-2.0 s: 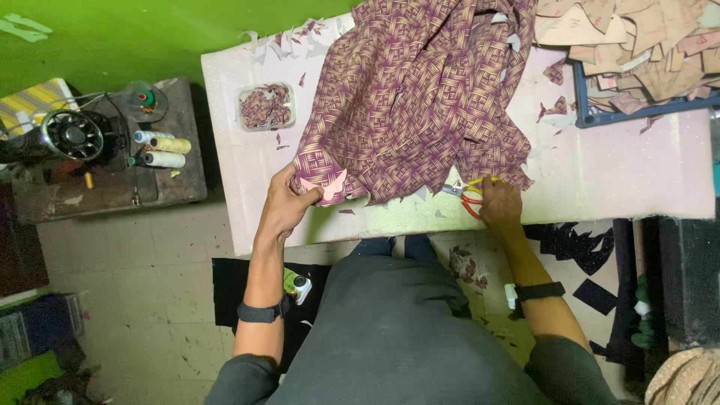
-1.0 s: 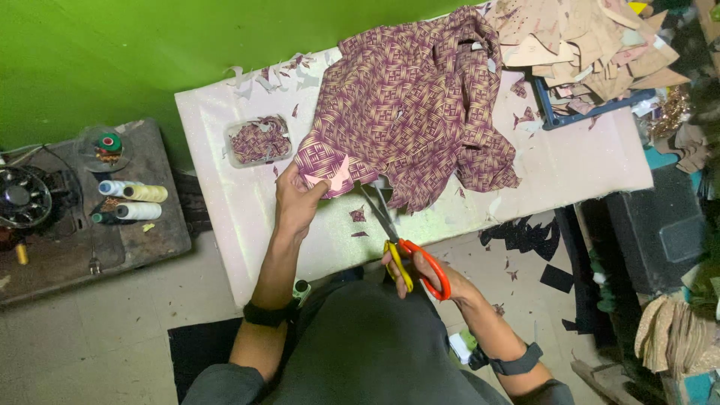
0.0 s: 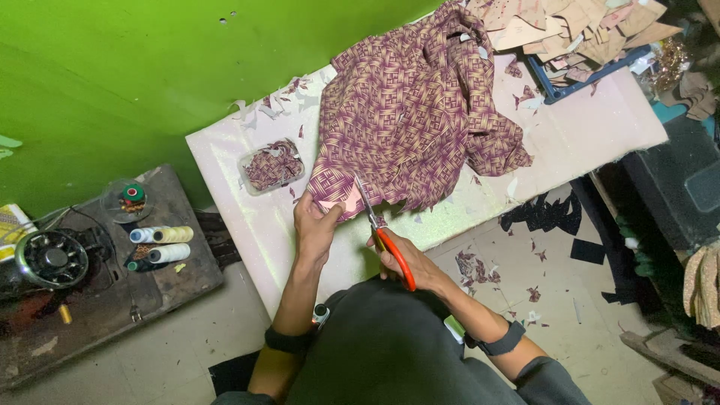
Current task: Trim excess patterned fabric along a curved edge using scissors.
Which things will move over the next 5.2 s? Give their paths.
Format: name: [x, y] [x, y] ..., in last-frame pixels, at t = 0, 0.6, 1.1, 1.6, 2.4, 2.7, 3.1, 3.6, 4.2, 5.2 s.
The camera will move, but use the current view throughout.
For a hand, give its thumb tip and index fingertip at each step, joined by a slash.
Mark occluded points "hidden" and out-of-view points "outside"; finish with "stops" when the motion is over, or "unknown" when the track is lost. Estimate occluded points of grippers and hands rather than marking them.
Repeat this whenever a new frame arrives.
scissors with orange and yellow handles: [378, 231] [383, 236] [384, 240] [380, 240] [383, 237] [382, 237] [386, 238] [398, 233] [411, 208] [409, 179]
large purple patterned fabric: [412, 113] [415, 116] [414, 114] [413, 114] [417, 113] [419, 114] [416, 117] [416, 114] [424, 101] [420, 70]
left hand: [342, 204]/[334, 182] [350, 208]/[342, 186] [352, 210]/[343, 186] [350, 209]/[340, 184] [351, 211]/[343, 188] [350, 210]/[342, 188] [342, 210]/[335, 184] [335, 211]/[336, 182] [340, 207]/[342, 178] [347, 195]/[345, 171]
right hand: [386, 254]/[370, 245] [389, 261]/[376, 251] [402, 258]/[375, 265] [388, 253]/[378, 271] [395, 243]/[379, 264] [389, 246]/[383, 271] [392, 244]/[393, 271] [419, 236]/[400, 258] [432, 205]/[423, 227] [432, 180]/[428, 188]

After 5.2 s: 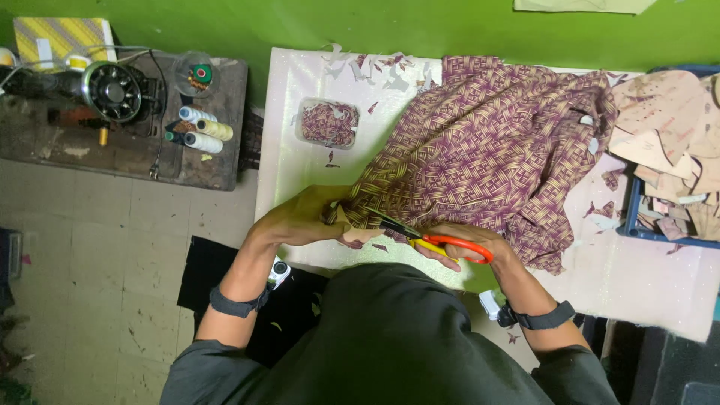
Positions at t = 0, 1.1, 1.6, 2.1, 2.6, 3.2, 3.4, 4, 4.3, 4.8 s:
scissors with orange and yellow handles: [423, 237] [440, 229] [442, 233] [433, 236] [429, 239] [425, 245] [424, 245] [417, 256] [408, 265] [400, 284]
small pink template with patterned fabric piece: [358, 232] [371, 232] [375, 239] [378, 243] [382, 245] [388, 244] [388, 245] [388, 239] [389, 244] [385, 264]
left hand: [349, 229]/[363, 203] [359, 229]/[375, 198] [365, 236]/[379, 203] [364, 241]/[383, 203] [370, 245]/[392, 195] [377, 246]/[394, 188] [378, 246]/[391, 188] [377, 242]/[386, 177] [375, 246]/[391, 181] [376, 266]/[400, 203]
right hand: [441, 255]/[435, 256] [465, 257]/[454, 237] [475, 262]/[445, 238] [469, 270]/[442, 245] [465, 278]/[437, 249] [461, 280]/[422, 252] [453, 287]/[432, 253] [452, 302]/[427, 269] [435, 305]/[410, 277] [410, 329]/[403, 298]

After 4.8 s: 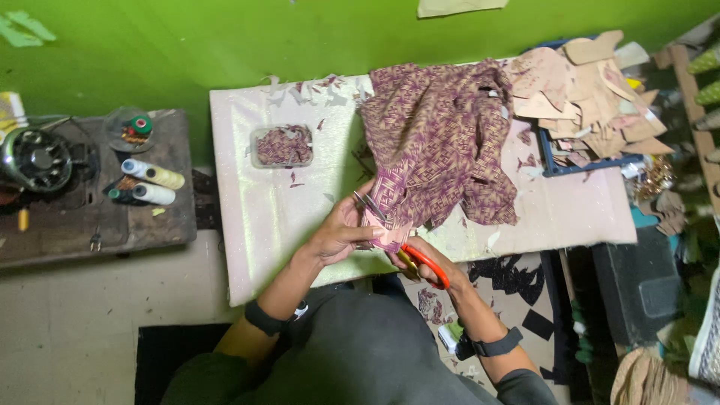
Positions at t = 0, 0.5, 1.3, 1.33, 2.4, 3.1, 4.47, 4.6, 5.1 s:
scissors with orange and yellow handles: [403, 245] [407, 237] [547, 190] [563, 190] outside outside outside outside outside
small pink template with patterned fabric piece: [385, 233] [320, 241] [459, 192] [470, 189] [652, 78] [631, 63] [625, 97] [628, 103] [626, 116]
left hand: [379, 234]/[381, 179] [323, 245]/[335, 188] [443, 209]/[414, 147] [456, 207]/[434, 155] [640, 82]/[634, 67] [632, 71]/[622, 58] [628, 111]/[617, 87] [628, 111]/[621, 83] [617, 116]/[609, 96]
right hand: [428, 271]/[405, 265] [395, 262]/[402, 259] [481, 195]/[503, 196] [494, 193]/[518, 194] [675, 74]/[708, 67] [647, 69]/[680, 59] [652, 107]/[684, 101] [647, 112]/[681, 104] [647, 123]/[680, 112]

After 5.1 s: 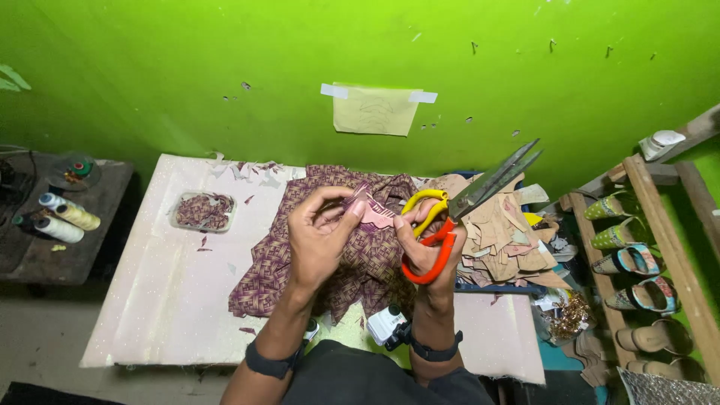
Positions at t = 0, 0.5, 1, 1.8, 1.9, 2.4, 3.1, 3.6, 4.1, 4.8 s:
scissors with orange and yellow handles: [453, 211] [447, 213] [445, 202] [439, 208] [441, 212] [405, 267] [393, 278] [411, 247] [423, 245] [405, 262]
small pink template with patterned fabric piece: [372, 210] [363, 212] [364, 203] [363, 205] [364, 206] [349, 205] [357, 218] [357, 216] [369, 230] [350, 218]
left hand: [360, 208]/[355, 191] [353, 207]/[349, 190] [363, 212]/[353, 185] [360, 213]/[356, 186] [359, 213]/[354, 185] [344, 212]/[342, 182] [354, 223]/[357, 194] [356, 223]/[354, 195] [366, 234]/[368, 208] [347, 223]/[345, 197]
right hand: [398, 222]/[418, 216] [393, 221]/[413, 215] [392, 208]/[413, 203] [393, 221]/[410, 217] [397, 227]/[412, 223] [412, 289]/[398, 280] [399, 297]/[388, 290] [390, 264]/[397, 268] [386, 253]/[399, 255] [391, 282]/[399, 281]

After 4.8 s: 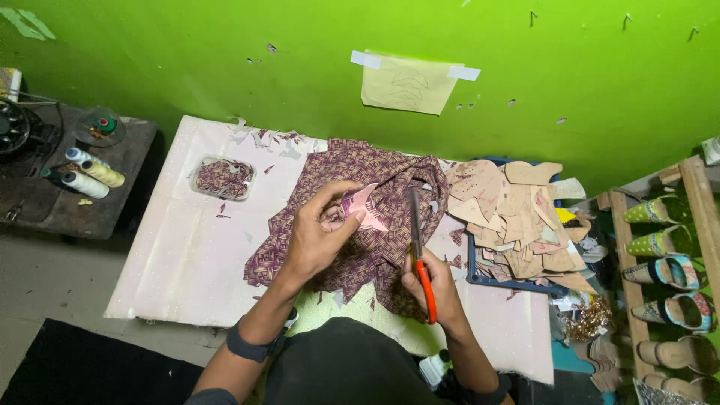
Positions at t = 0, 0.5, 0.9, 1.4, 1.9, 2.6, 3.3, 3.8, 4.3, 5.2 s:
scissors with orange and yellow handles: [419, 255] [401, 271] [401, 274] [403, 271] stops
small pink template with patterned fabric piece: [363, 208] [359, 209] [358, 211] [360, 213] [362, 214] [362, 214] [369, 220] [373, 222] [375, 224] [372, 232]
left hand: [361, 214]/[360, 186] [357, 216]/[357, 187] [357, 218]/[356, 187] [358, 219]/[357, 189] [358, 222]/[360, 192] [362, 224]/[362, 194] [369, 230]/[369, 199] [372, 234]/[372, 194] [371, 233]/[362, 203] [368, 228]/[371, 201]
right hand: [402, 276]/[411, 273] [411, 295]/[394, 285] [411, 297]/[394, 289] [408, 297]/[405, 286] [413, 299]/[407, 289] [406, 307]/[409, 287] [413, 311]/[407, 289] [410, 310]/[405, 280] [403, 308]/[413, 282] [400, 309]/[426, 283]

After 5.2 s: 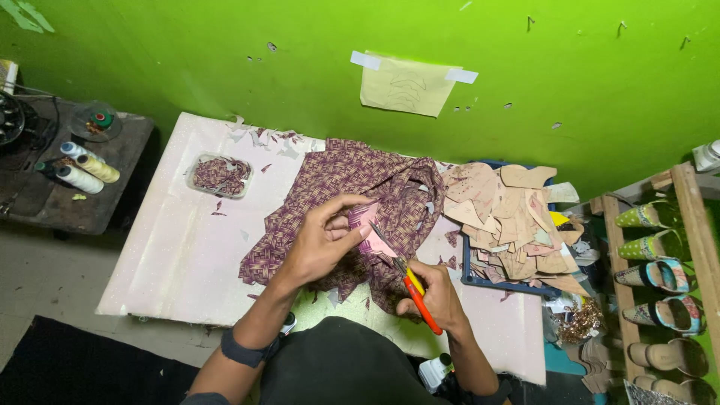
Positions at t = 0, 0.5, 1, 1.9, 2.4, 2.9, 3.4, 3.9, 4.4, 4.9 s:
scissors with orange and yellow handles: [405, 272] [402, 272] [400, 271] [400, 265] [400, 262] [401, 261] [407, 253] [434, 224] [447, 220] [428, 222]
small pink template with patterned fabric piece: [371, 233] [372, 234] [374, 235] [378, 231] [380, 233] [383, 234] [384, 232] [376, 229] [378, 234] [381, 249]
left hand: [367, 229]/[371, 203] [371, 232]/[376, 204] [374, 234]/[379, 205] [374, 230]/[373, 211] [374, 221]/[379, 214] [377, 223]/[380, 211] [376, 223]/[376, 215] [366, 229]/[359, 223] [367, 239]/[357, 229] [371, 259]/[375, 230]
right hand: [397, 310]/[422, 286] [405, 311]/[409, 284] [403, 307]/[389, 273] [392, 300]/[398, 272] [397, 298]/[388, 257] [399, 295]/[387, 253] [396, 284]/[400, 270] [392, 237]/[407, 233] [395, 229]/[416, 224] [388, 237]/[408, 232]

